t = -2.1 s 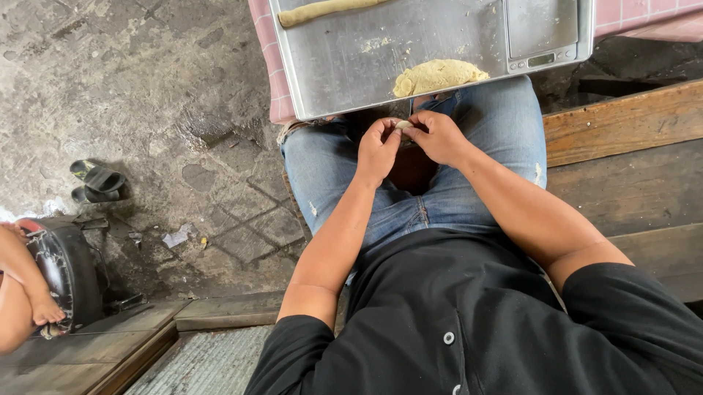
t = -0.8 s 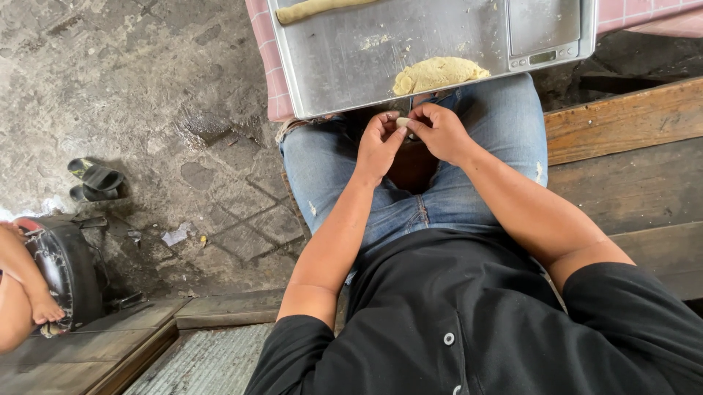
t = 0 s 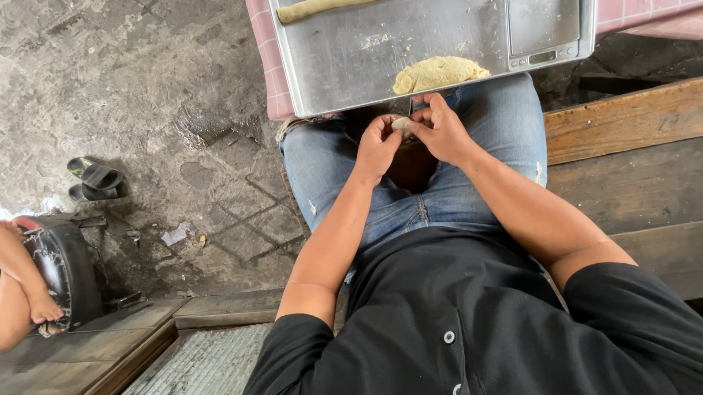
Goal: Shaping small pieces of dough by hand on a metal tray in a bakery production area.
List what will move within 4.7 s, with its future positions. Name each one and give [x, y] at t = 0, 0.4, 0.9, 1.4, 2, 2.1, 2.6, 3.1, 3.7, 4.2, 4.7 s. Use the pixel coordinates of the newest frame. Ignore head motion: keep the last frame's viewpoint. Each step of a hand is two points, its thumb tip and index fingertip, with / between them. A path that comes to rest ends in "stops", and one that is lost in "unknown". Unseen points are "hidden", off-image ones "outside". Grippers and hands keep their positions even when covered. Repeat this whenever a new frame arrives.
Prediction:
small piece of dough: [401, 124] [401, 124] [402, 126] [403, 126] [404, 124] [403, 122] [401, 124] [403, 122] [405, 123] [403, 122] [418, 133]
left hand: [404, 130]/[406, 121] [402, 131]/[400, 118] [403, 131]/[402, 121] [406, 131]/[405, 125] [407, 131]/[405, 127] [405, 127]/[404, 127] [405, 126]/[407, 125] [404, 125]/[407, 127] [407, 125]/[409, 122] [406, 125]/[408, 126] [411, 142]/[411, 117]
right hand: [408, 124]/[415, 103] [408, 125]/[408, 123] [409, 125]/[411, 109] [409, 123]/[409, 122] [409, 120]/[409, 121] [407, 118]/[404, 123] [415, 118]/[412, 102] [411, 124]/[407, 113] [412, 126]/[409, 112] [415, 128]/[412, 112] [423, 141]/[423, 115]

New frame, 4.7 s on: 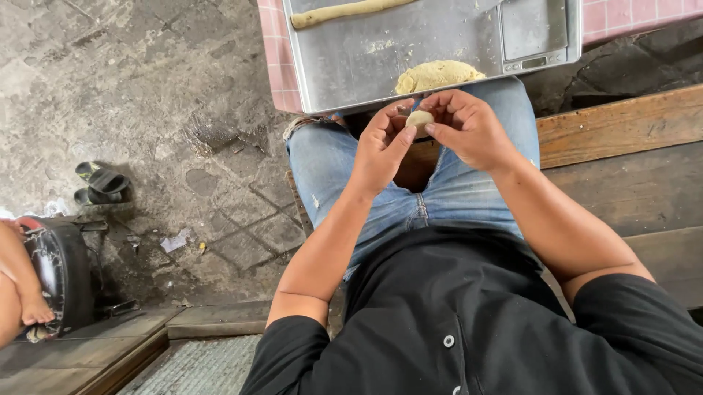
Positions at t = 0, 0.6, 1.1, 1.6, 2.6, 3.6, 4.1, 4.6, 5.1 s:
small piece of dough: [420, 121] [418, 130] [428, 126] [418, 127] [419, 141] [415, 143] [416, 145] [416, 150] [417, 153]
left hand: [413, 128]/[413, 104] [414, 128]/[416, 123] [424, 138]/[417, 128] [414, 136]/[407, 125] [418, 148]/[415, 135] [413, 149]/[410, 140] [412, 151]/[408, 145] [418, 155]/[412, 146] [420, 159]/[414, 153]
right hand: [424, 130]/[425, 105] [432, 135]/[424, 133] [436, 129]/[443, 117] [423, 134]/[430, 122] [425, 142]/[424, 133] [422, 141]/[420, 137] [421, 144]/[419, 142] [422, 144]/[421, 145] [423, 146]/[423, 149]

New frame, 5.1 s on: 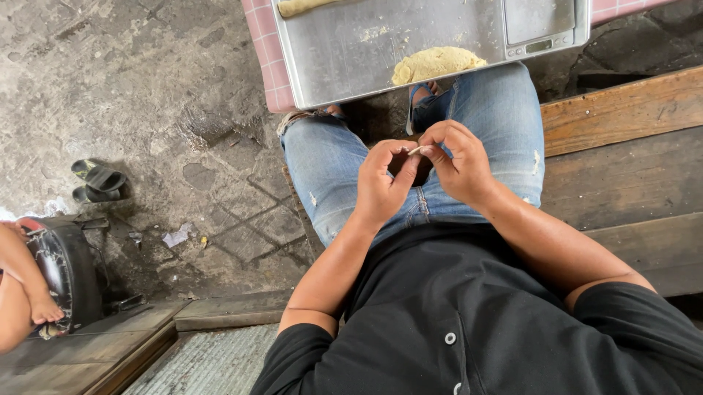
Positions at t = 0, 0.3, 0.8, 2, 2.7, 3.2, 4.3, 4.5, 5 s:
left hand: [419, 157]/[413, 151] [419, 159]/[413, 148] [417, 158]/[410, 151] [413, 155]/[408, 139] [412, 151]/[410, 145] [416, 153]/[410, 144] [414, 152]/[412, 145] [409, 150]/[409, 146] [408, 147]/[409, 146]
right hand: [422, 143]/[423, 146] [419, 148]/[424, 147] [420, 146]/[423, 147] [423, 142]/[423, 144] [422, 141]/[419, 142] [420, 143]/[420, 143] [419, 145]/[421, 144] [421, 141]/[421, 137] [420, 145]/[421, 131]

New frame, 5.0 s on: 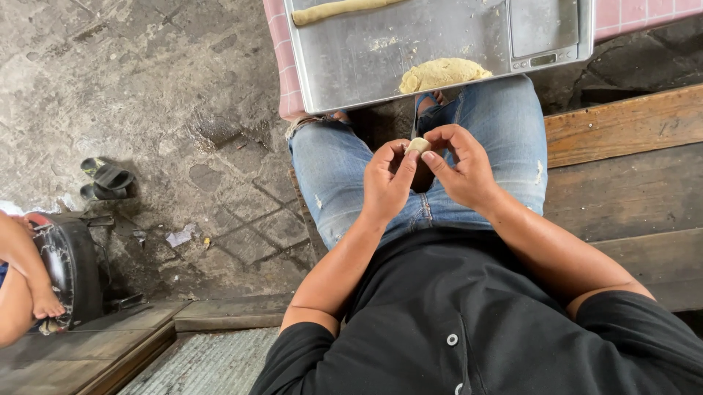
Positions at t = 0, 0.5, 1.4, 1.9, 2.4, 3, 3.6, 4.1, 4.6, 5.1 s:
left hand: [415, 153]/[415, 152] [415, 150]/[416, 148] [422, 154]/[420, 147] [416, 151]/[418, 150] [419, 154]/[418, 150] [416, 152]/[417, 148] [419, 152]/[420, 149] [418, 153]/[414, 132] [417, 151]/[418, 141] [420, 149]/[423, 142]
right hand: [426, 151]/[427, 138] [428, 155]/[439, 121] [426, 160]/[435, 135] [426, 156]/[433, 132] [428, 149]/[428, 145] [431, 150]/[434, 119] [428, 152]/[424, 138] stops

